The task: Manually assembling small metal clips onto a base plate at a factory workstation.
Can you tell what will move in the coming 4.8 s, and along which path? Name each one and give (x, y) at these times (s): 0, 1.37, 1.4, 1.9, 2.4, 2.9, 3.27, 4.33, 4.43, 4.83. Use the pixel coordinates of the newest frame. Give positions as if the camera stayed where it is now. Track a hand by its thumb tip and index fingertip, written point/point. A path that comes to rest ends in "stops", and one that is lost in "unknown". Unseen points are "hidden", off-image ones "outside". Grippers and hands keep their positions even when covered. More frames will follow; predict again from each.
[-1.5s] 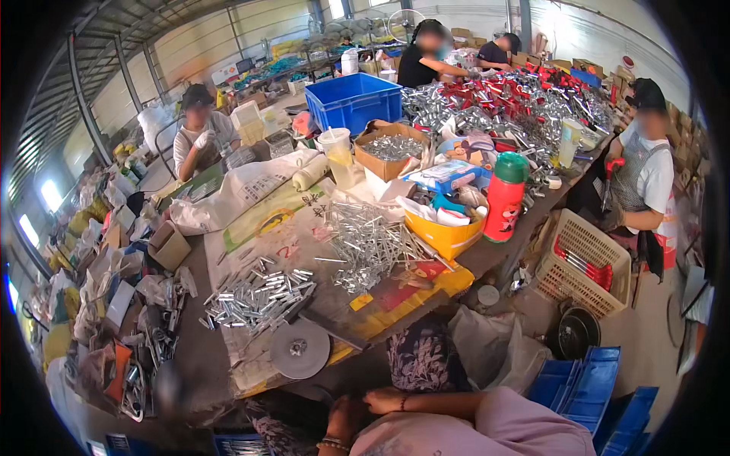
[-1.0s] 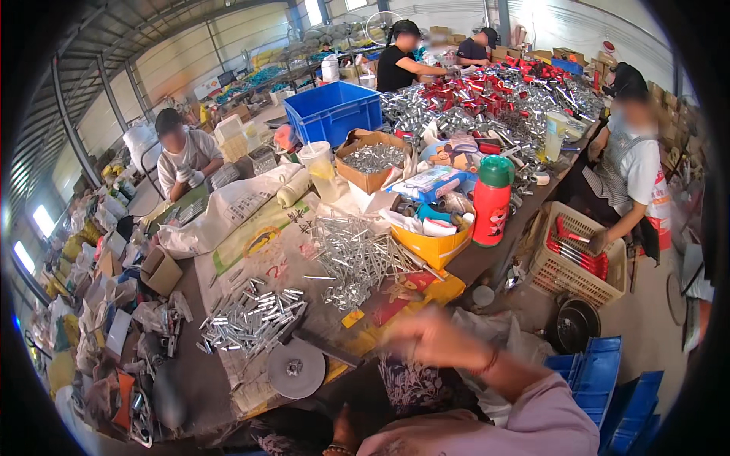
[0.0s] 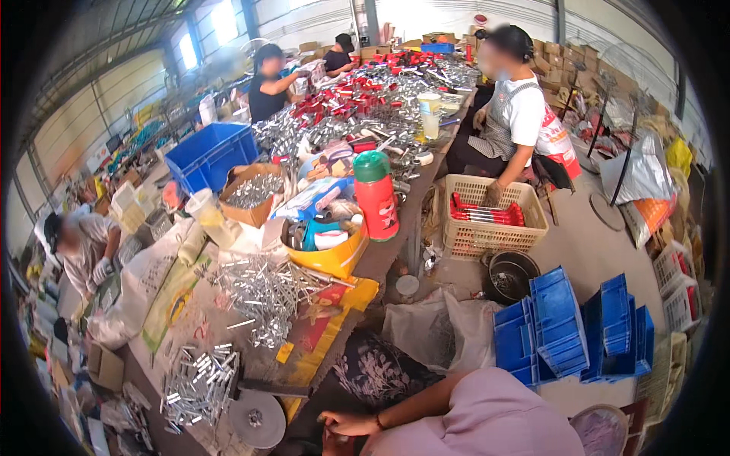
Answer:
left hand: (323, 428)/(333, 420) (315, 393)/(324, 388) (315, 393)/(324, 388) (317, 395)/(327, 390) (315, 401)/(326, 397) (316, 414)/(328, 411) (316, 426)/(329, 423) (340, 417)/(344, 412) (338, 419)/(341, 414) (345, 426)/(345, 419)
right hand: (331, 427)/(324, 424) (325, 404)/(327, 419) (325, 404)/(327, 418) (334, 408)/(334, 415) (329, 427)/(325, 428) (343, 427)/(342, 425) (332, 429)/(333, 432) (324, 427)/(319, 427) (323, 425)/(319, 428) (323, 418)/(321, 419)

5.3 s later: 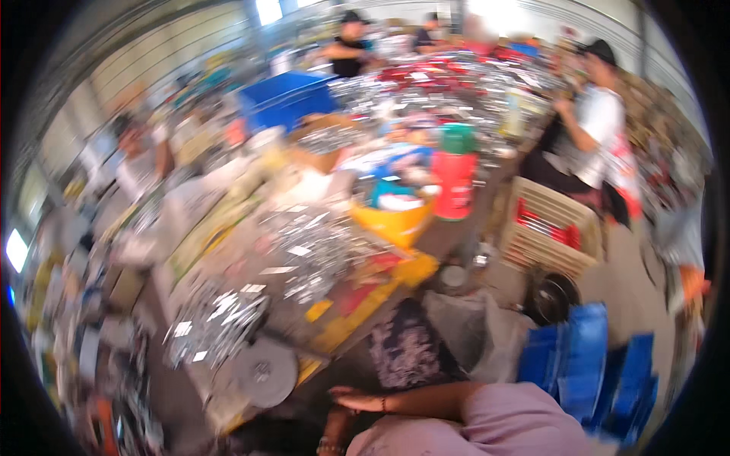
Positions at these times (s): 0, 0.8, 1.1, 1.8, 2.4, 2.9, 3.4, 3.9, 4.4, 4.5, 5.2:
small white container: hidden (363, 398) (364, 398) (354, 393) (363, 396) (354, 393) (353, 394) (344, 395) (353, 396) (357, 386) (347, 363)
left hand: (360, 403)/(359, 397) (356, 391)/(362, 393) (359, 390)/(364, 392) (353, 389)/(353, 386) (371, 394)/(371, 390) (360, 397)/(356, 393) (346, 390)/(355, 389) (335, 395)/(336, 388) (333, 371)/(344, 369) (339, 372)/(347, 368) (309, 415)/(315, 400)
right hand: (331, 398)/(325, 390) (354, 390)/(348, 385) (354, 388)/(349, 385) (355, 389)/(347, 378) (356, 389)/(352, 383) (354, 386)/(350, 379) (351, 400)/(348, 395) (344, 400)/(340, 388) (355, 403)/(352, 392) (355, 394)/(354, 387) (351, 362)/(342, 347)

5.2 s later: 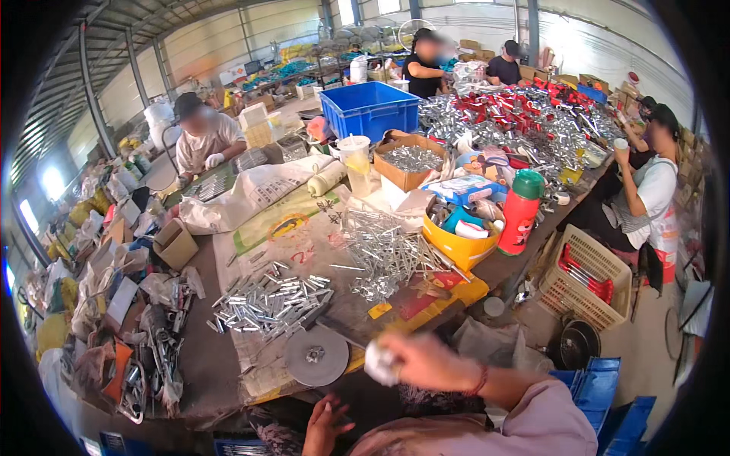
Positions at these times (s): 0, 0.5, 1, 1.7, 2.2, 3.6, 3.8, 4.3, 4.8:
small white container: (382, 363) (439, 215) hidden hidden hidden hidden hidden hidden hidden
short silver metal sleeve: hidden hidden hidden (214, 327) (222, 324) (308, 372) stops
left hand: (329, 407)/(337, 396) (330, 430)/(330, 415) (285, 427)/(283, 410) (210, 338)/(207, 329) (218, 331)/(211, 322) (306, 378)/(301, 370) (305, 379)/(302, 371) stops
right hand: (385, 362)/(380, 348) (437, 228)/(441, 224) (444, 232)/(445, 220) (450, 215)/(447, 187) (412, 296)/(406, 284) (344, 367)/(338, 364) (342, 367)/(336, 364) (348, 329)/(343, 325) (357, 286)/(358, 282)

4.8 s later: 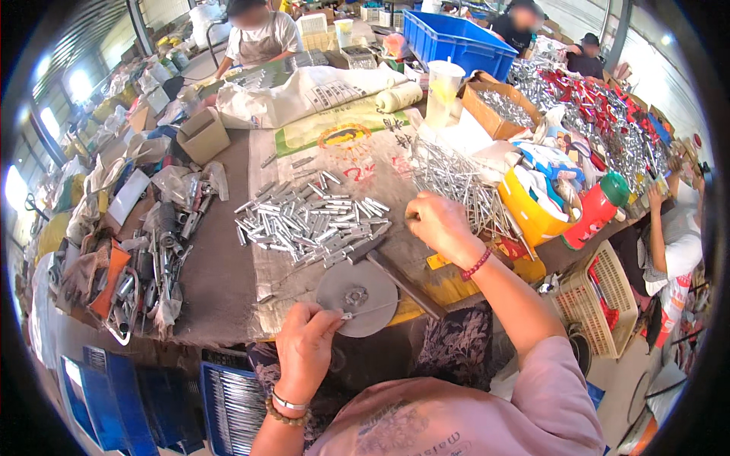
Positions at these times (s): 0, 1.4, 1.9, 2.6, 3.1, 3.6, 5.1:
dark metal hammer: (401, 280) (401, 280) (401, 280) (401, 280) (398, 288) (387, 301) (405, 275)
short silver metal sleeve: (342, 317) hidden (345, 316) (344, 317) (345, 312) (346, 313) (296, 340)
thin silver metal rod: (372, 309) hidden hidden hidden (375, 305) (367, 308) (324, 372)
small metal clip: (412, 217) hidden (352, 313) hidden hidden hidden hidden
left hand: (335, 323)/(335, 316) (339, 324)/(333, 324) (338, 321)/(338, 314) (339, 324)/(340, 316) (337, 319)/(336, 309) (339, 320)/(336, 310) (303, 357)/(270, 337)
right hand: (412, 224)/(415, 219) (361, 315)/(348, 304) (364, 310)/(347, 292) (381, 308)/(365, 285) (410, 301)/(397, 279) (400, 314)/(378, 295) (368, 362)/(357, 344)

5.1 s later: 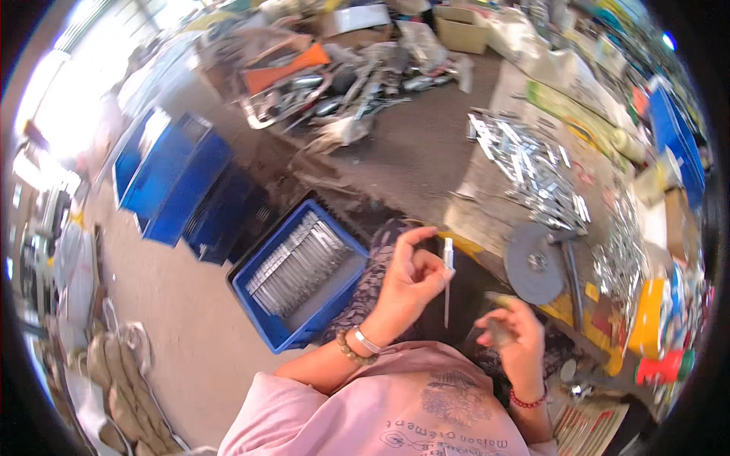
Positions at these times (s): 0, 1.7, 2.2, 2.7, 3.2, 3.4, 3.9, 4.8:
left hand: (445, 273)/(426, 231) (462, 130)/(465, 110) (493, 134)/(477, 122) (473, 142)/(468, 136) (480, 192)/(480, 174) (489, 160)/(488, 145) (506, 103)/(507, 91) (477, 170)/(478, 163)
right hand: (487, 322)/(490, 300) (511, 304)/(510, 292) (503, 290)/(522, 270) (506, 288)/(525, 270) (591, 312)/(608, 299) (588, 312)/(604, 301) (584, 319)/(594, 310) (590, 315)/(595, 307)

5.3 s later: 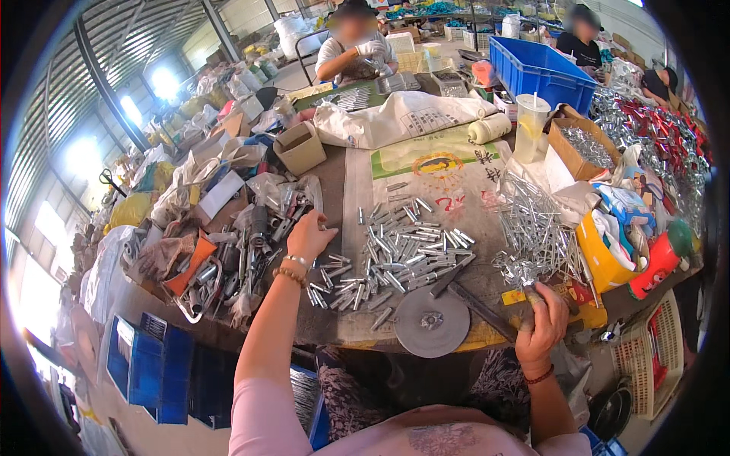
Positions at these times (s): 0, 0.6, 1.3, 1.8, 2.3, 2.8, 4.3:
short silver metal sleeve: hidden hidden (371, 332) (415, 336) (412, 332) (410, 331) (416, 336)
thin silver metal rod: hidden hidden hidden (538, 233) (438, 331) (429, 332) (429, 335)
left hand: (332, 230)/(321, 222) (326, 272)/(324, 263) (363, 331)/(374, 303) (409, 340)/(406, 331) (403, 337)/(404, 327) (408, 337)/(407, 327) (408, 340)/(408, 332)
right hand: (533, 310)/(533, 296) (530, 318)/(531, 301) (533, 256)/(536, 245) (532, 236)/(533, 230) (456, 336)/(451, 332) (447, 336)/(447, 335) (446, 341)/(443, 336)

